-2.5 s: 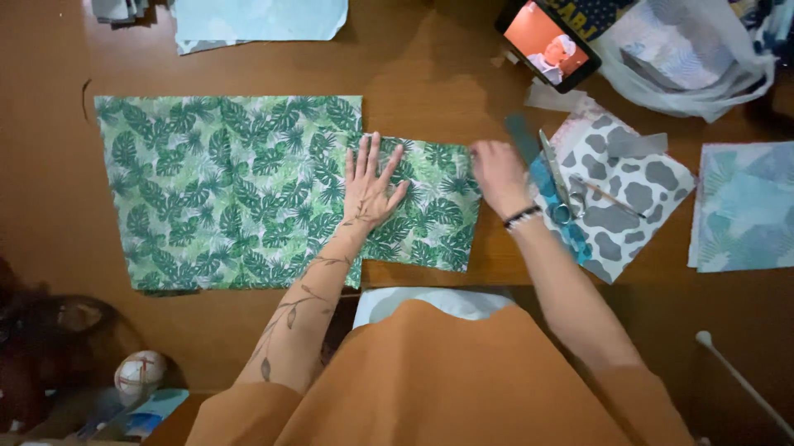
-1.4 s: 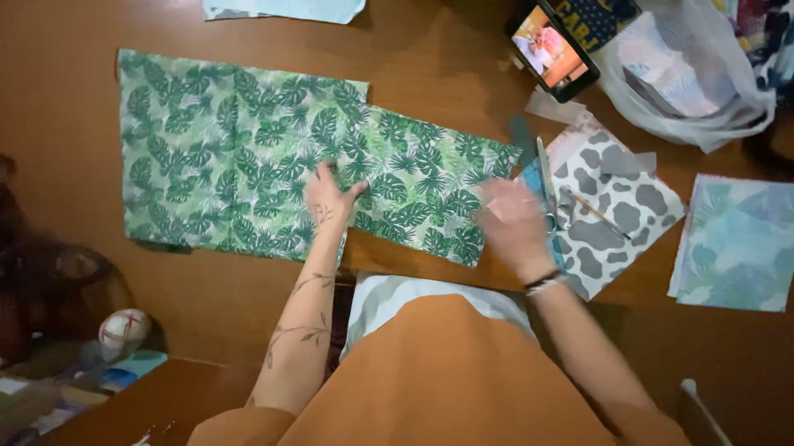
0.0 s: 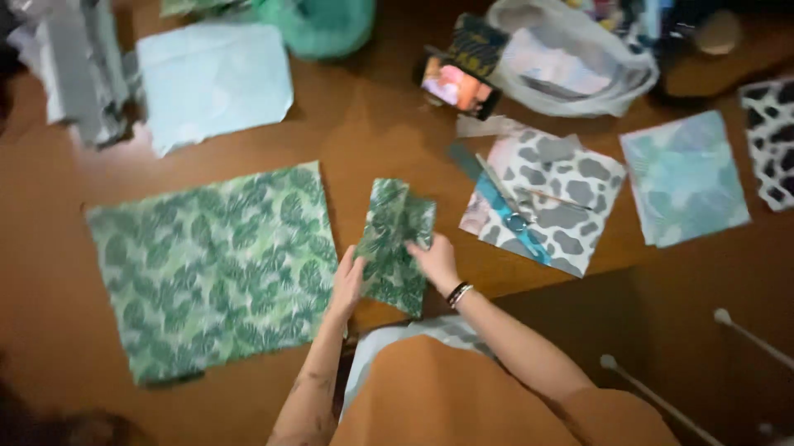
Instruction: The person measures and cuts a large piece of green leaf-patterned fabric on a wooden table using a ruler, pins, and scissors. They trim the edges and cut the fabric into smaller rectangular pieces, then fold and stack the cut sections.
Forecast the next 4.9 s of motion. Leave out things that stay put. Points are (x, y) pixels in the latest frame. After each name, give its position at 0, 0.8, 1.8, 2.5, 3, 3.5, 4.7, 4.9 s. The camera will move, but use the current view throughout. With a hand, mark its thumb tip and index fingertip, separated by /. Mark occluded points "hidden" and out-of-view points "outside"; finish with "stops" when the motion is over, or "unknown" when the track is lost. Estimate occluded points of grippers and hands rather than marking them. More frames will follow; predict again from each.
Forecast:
small green leaf-patterned fabric rectangle: (397, 245) (219, 73) (224, 61) (223, 64) (220, 60) (255, 166) (195, 165) (195, 165)
stack of grey cow-print and light blue fabric pieces: (216, 82) (216, 82) (216, 82) (216, 82) (216, 82) (216, 82) (344, 151) (341, 149)
left hand: (363, 257)/(356, 245) (159, 111)/(154, 102) (176, 86)/(179, 91) (170, 93)/(165, 96) (168, 83)/(168, 88) (212, 209)/(211, 217) (278, 160)/(231, 121) (268, 165)/(232, 135)
right hand: (407, 242)/(421, 241) (270, 63)/(289, 62) (280, 55)/(289, 53) (288, 56)/(299, 57) (280, 59)/(295, 44) (272, 97)/(284, 69) (319, 150)/(321, 143) (314, 150)/(317, 140)

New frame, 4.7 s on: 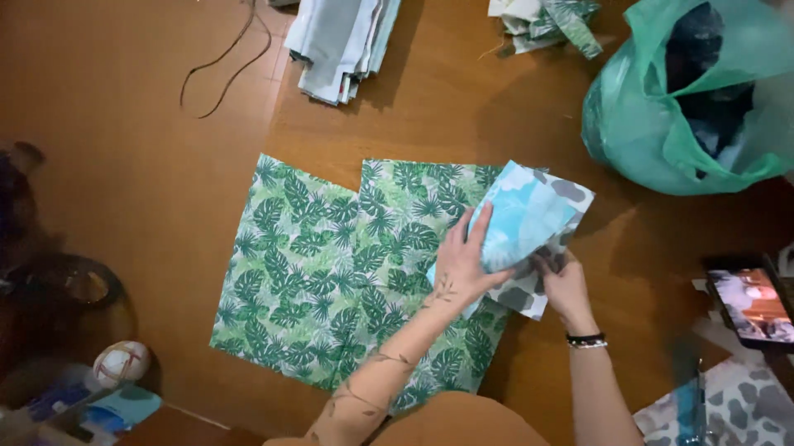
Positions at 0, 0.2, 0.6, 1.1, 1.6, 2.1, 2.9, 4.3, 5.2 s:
large green leaf-patterned fabric: (347, 297) (347, 297) (347, 297) (347, 297) (347, 297) (364, 287) (355, 283) (361, 358) (405, 347)
stack of grey cow-print and light blue fabric pieces: (521, 235) (523, 238) (453, 228) (450, 228) (491, 126) (469, 133) (469, 133) hidden hidden
metal scissors: (698, 403) (698, 403) (698, 403) (698, 403) (698, 403) (698, 403) (698, 403) (645, 418) outside
left hand: (515, 274)/(490, 201) (491, 262)/(471, 206) (390, 224)/(380, 227) (381, 219)/(356, 208) (413, 111)/(400, 97) (411, 276)/(386, 240) (367, 294)/(317, 267) outside outside
right hand: (534, 258)/(536, 249) (534, 260)/(539, 248) (515, 243)/(522, 237) (520, 240)/(554, 226) (554, 156)/(565, 154) (549, 284)/(561, 271) (520, 292)/(530, 295) outside outside

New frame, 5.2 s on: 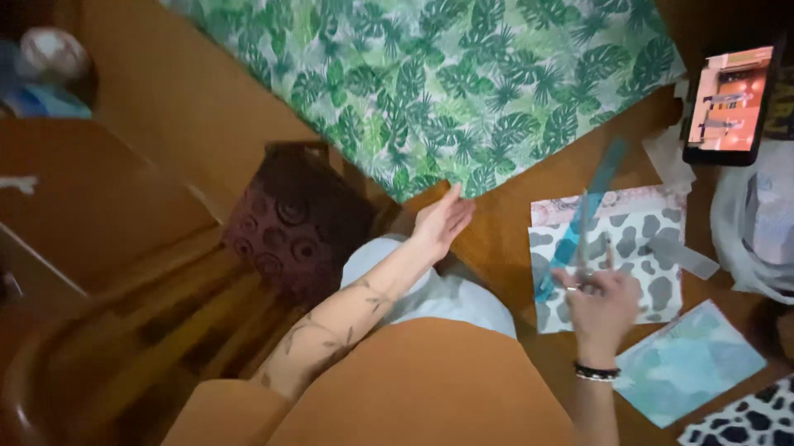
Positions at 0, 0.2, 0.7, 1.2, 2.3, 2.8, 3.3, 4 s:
large green leaf-patterned fabric: (447, 74) (465, 93) (481, 114) (473, 118) (473, 121) (470, 119) (468, 123) (460, 126)
metal scissors: (582, 254) (548, 254) (509, 244) (494, 227) (487, 221) (477, 203) (476, 204) (460, 181)
left hand: (458, 187)/(462, 194) (472, 179)/(469, 183) (455, 206)/(457, 203) (449, 207)/(451, 207) (450, 208)/(451, 209) (447, 213)/(448, 213) (443, 218)/(445, 216) (436, 226)/(442, 224)
right hand: (557, 273)/(581, 281) (523, 281)/(544, 288) (491, 288)/(508, 292) (473, 266)/(488, 271) (461, 263)/(485, 271) (449, 246)/(471, 256) (448, 250)/(469, 260) (433, 229)/(455, 243)

